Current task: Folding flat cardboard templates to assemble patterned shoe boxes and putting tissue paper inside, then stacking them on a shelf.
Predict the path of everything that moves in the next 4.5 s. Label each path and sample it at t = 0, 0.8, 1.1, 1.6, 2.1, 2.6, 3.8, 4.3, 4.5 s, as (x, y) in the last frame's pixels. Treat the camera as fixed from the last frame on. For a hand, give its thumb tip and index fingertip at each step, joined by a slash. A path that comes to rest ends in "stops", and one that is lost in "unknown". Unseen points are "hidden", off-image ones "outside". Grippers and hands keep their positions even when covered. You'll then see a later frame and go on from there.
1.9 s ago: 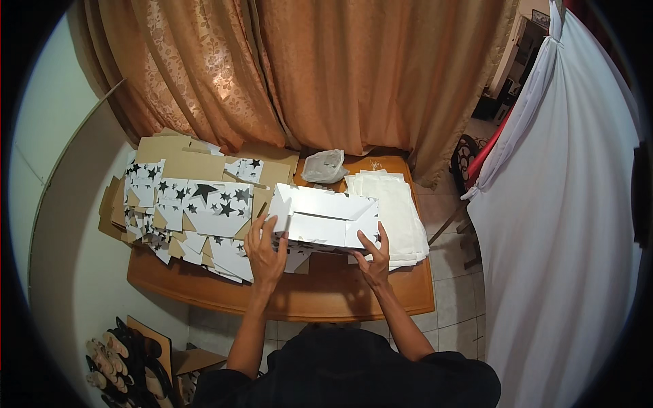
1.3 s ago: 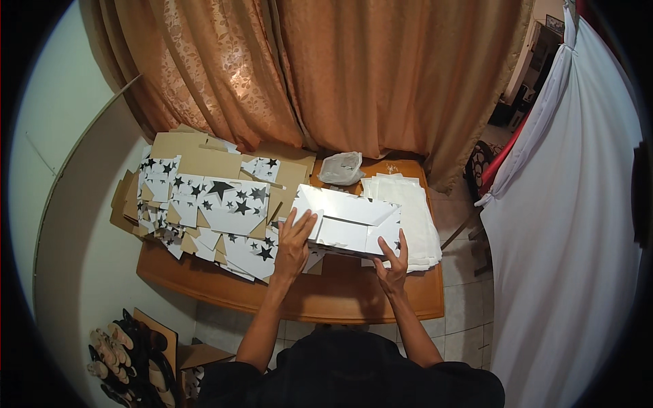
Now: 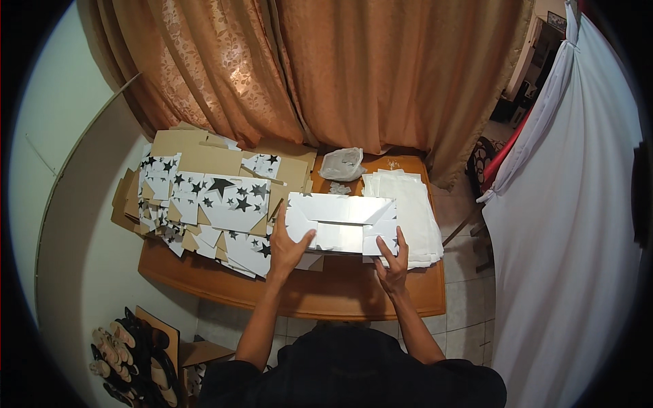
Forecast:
white shoe box with black stars: (341, 224) (355, 198) (357, 196) (343, 240) (333, 263) (330, 265) (324, 242) (324, 279) (323, 284)
left hand: (312, 232)/(287, 206) (327, 242)/(290, 211) (309, 239)/(290, 218) (310, 271)/(299, 258) (302, 284)/(299, 274) (313, 245)/(312, 235) (322, 267)/(306, 255) (286, 282)/(279, 275) (288, 291)/(282, 279)
right hand: (377, 260)/(378, 240) (380, 245)/(408, 226) (398, 237)/(409, 222) (380, 265)/(385, 254) (371, 270)/(372, 267) (355, 295)/(358, 283) (353, 269)/(362, 262) (367, 279)/(369, 280) (365, 285)/(368, 287)

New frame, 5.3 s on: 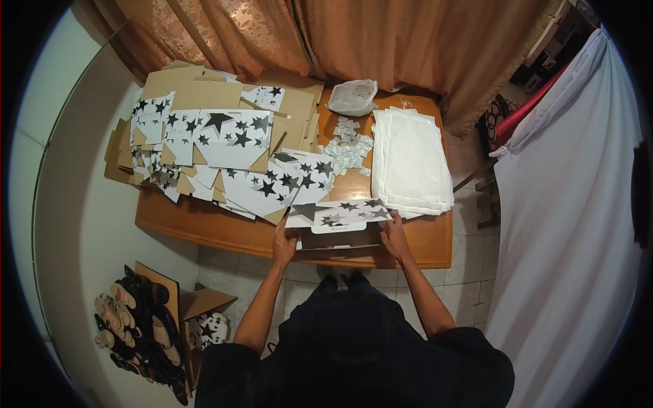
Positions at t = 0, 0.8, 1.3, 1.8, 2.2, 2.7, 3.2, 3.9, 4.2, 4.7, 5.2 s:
white shoe box with black stars: (339, 224) (336, 212) (336, 211) (337, 211) (332, 213) (337, 205) stops
white tissue paper sheet: (412, 161) (412, 161) (412, 161) (412, 161) (412, 161) (412, 161) (427, 151) (422, 149) (432, 141) (423, 187) (328, 229)
left hand: (297, 234)/(292, 220) (291, 211)/(289, 194) (297, 217)/(291, 201) (311, 239)/(298, 213) (306, 239)/(298, 217) (403, 201)/(399, 192) (444, 156)/(436, 150) (433, 135)/(423, 124) (446, 123)/(439, 116) (416, 120)/(408, 96) (290, 198)/(291, 198)
right hand: (383, 229)/(385, 213) (377, 199)/(380, 191) (373, 205)/(377, 193) (365, 229)/(379, 202) (367, 231)/(380, 208) (430, 202)/(436, 193) (464, 163)/(467, 156) (464, 136)/(465, 135) (476, 128)/(474, 128) (475, 159)/(472, 155) (396, 221)/(394, 201)

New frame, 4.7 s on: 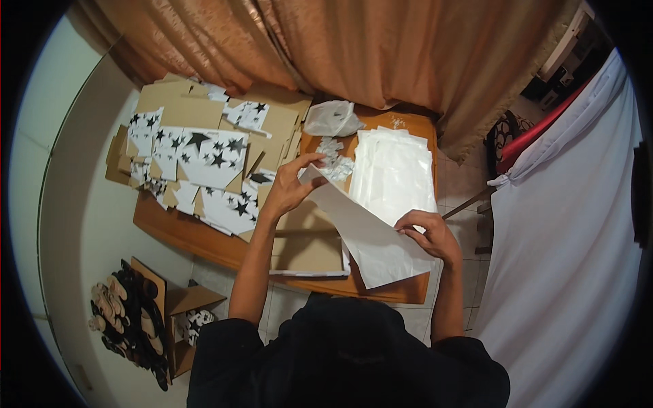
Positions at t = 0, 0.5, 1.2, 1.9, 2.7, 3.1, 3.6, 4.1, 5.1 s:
white shoe box with black stars: (307, 243) (307, 243) (307, 243) (307, 243) (307, 243) (307, 243) (307, 243) (302, 236) (293, 236)
white tissue paper sheet: (371, 235) (279, 261) (265, 250) (295, 241) (298, 249) (296, 248) (300, 251) stops
left hand: (326, 184)/(322, 153) (221, 242)/(223, 241) (204, 225)/(211, 224) (228, 247)/(230, 245) (234, 242)/(233, 243) (239, 252)/(235, 240) (268, 270)/(267, 246) (272, 266)/(278, 242) (266, 273)/(263, 244)
right hand: (402, 233)/(398, 227) (311, 279)/(320, 256) (256, 320)/(259, 270) (311, 237)/(319, 228) (315, 238)/(324, 230) (296, 246)/(297, 236) (287, 256)/(280, 244) (297, 256)/(290, 240) (289, 255)/(285, 240)

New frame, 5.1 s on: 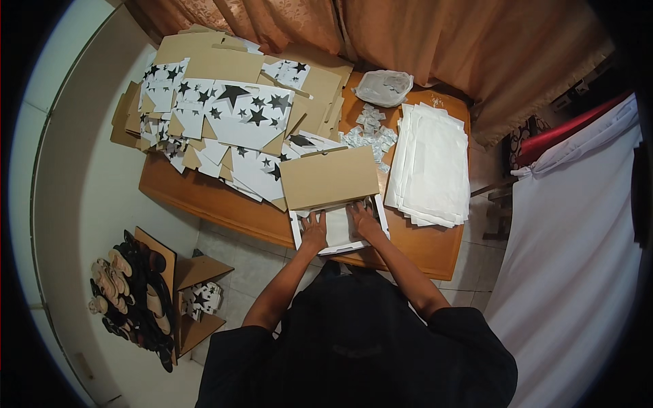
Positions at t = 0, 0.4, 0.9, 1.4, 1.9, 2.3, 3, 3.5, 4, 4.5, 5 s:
small silica gel packet: hidden hidden hidden hidden hidden (394, 127) (391, 118) (351, 188) (325, 231) stops
left hand: (324, 246)/(322, 213) (323, 243)/(316, 225) (324, 245)/(309, 221) (326, 238)/(317, 228) (373, 173)/(370, 167) (386, 106)/(382, 106) (382, 102)/(379, 103) (346, 190)/(344, 185) (304, 221)/(303, 218) (279, 213)/(267, 201) (274, 214)/(278, 214)
right hand: (356, 225)/(350, 209) (356, 225)/(357, 213) (350, 224)/(350, 215) (341, 231)/(346, 216) (385, 175)/(388, 169) (391, 136)/(392, 131) (390, 126)/(391, 123) (349, 198)/(348, 189) (347, 220)/(345, 211) (358, 194)/(368, 181) (383, 189)/(381, 195)

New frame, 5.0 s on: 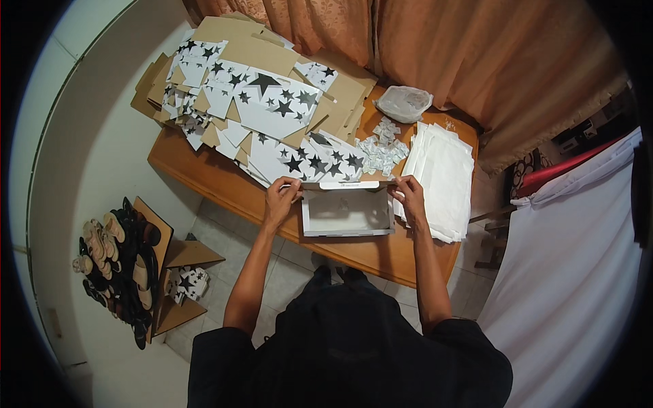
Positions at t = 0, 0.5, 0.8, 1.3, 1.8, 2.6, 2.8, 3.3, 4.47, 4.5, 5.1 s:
left hand: (296, 182)/(299, 185) (315, 234)/(312, 221) (317, 235)/(315, 220) (321, 243)/(320, 229) (340, 245)/(344, 225) (340, 239)/(346, 228) (342, 241)/(347, 230) (343, 241)/(345, 231) (347, 238)/(348, 228) stops
right hand: (400, 176)/(396, 183) (378, 231)/(386, 212) (376, 236)/(384, 211) (373, 241)/(383, 217) (365, 242)/(365, 222) (367, 237)/(366, 224) (368, 240)/(366, 227) (365, 239)/(366, 226) (366, 241)/(369, 233) (366, 242)/(370, 236) (362, 246)/(360, 236)

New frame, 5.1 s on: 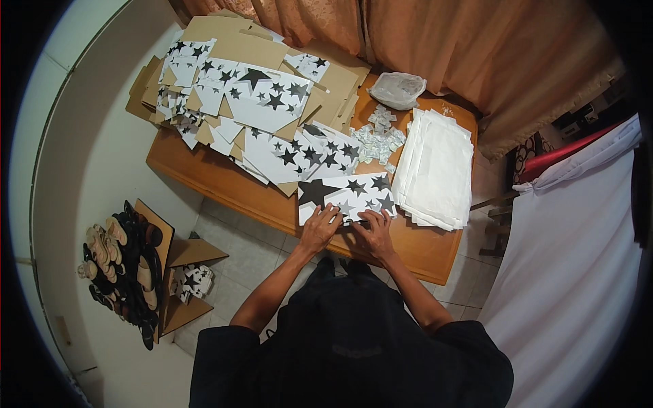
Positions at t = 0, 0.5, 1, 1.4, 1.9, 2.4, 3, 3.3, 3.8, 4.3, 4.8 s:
white shoe box with black stars: (346, 201) (346, 203) (348, 202) (349, 200) (350, 194) (353, 199) (350, 216) (352, 217) (413, 171) (350, 249) outside
left hand: (338, 224)/(339, 214) (340, 229)/(341, 219) (345, 233)/(347, 222) (347, 229)/(348, 220) (347, 222)/(348, 215) (361, 228)/(365, 210) (351, 224)/(358, 213) (349, 218)/(354, 207) (392, 192)/(378, 182) (368, 305)/(289, 293) outside
right hand: (356, 236)/(352, 226) (356, 238)/(353, 231) (361, 236)/(356, 227) (363, 232)/(359, 222) (365, 221)/(360, 217) (390, 187)/(394, 176) (398, 187)/(385, 194) (401, 189)/(388, 198) (458, 170)/(443, 155) (409, 253)/(408, 200) outside

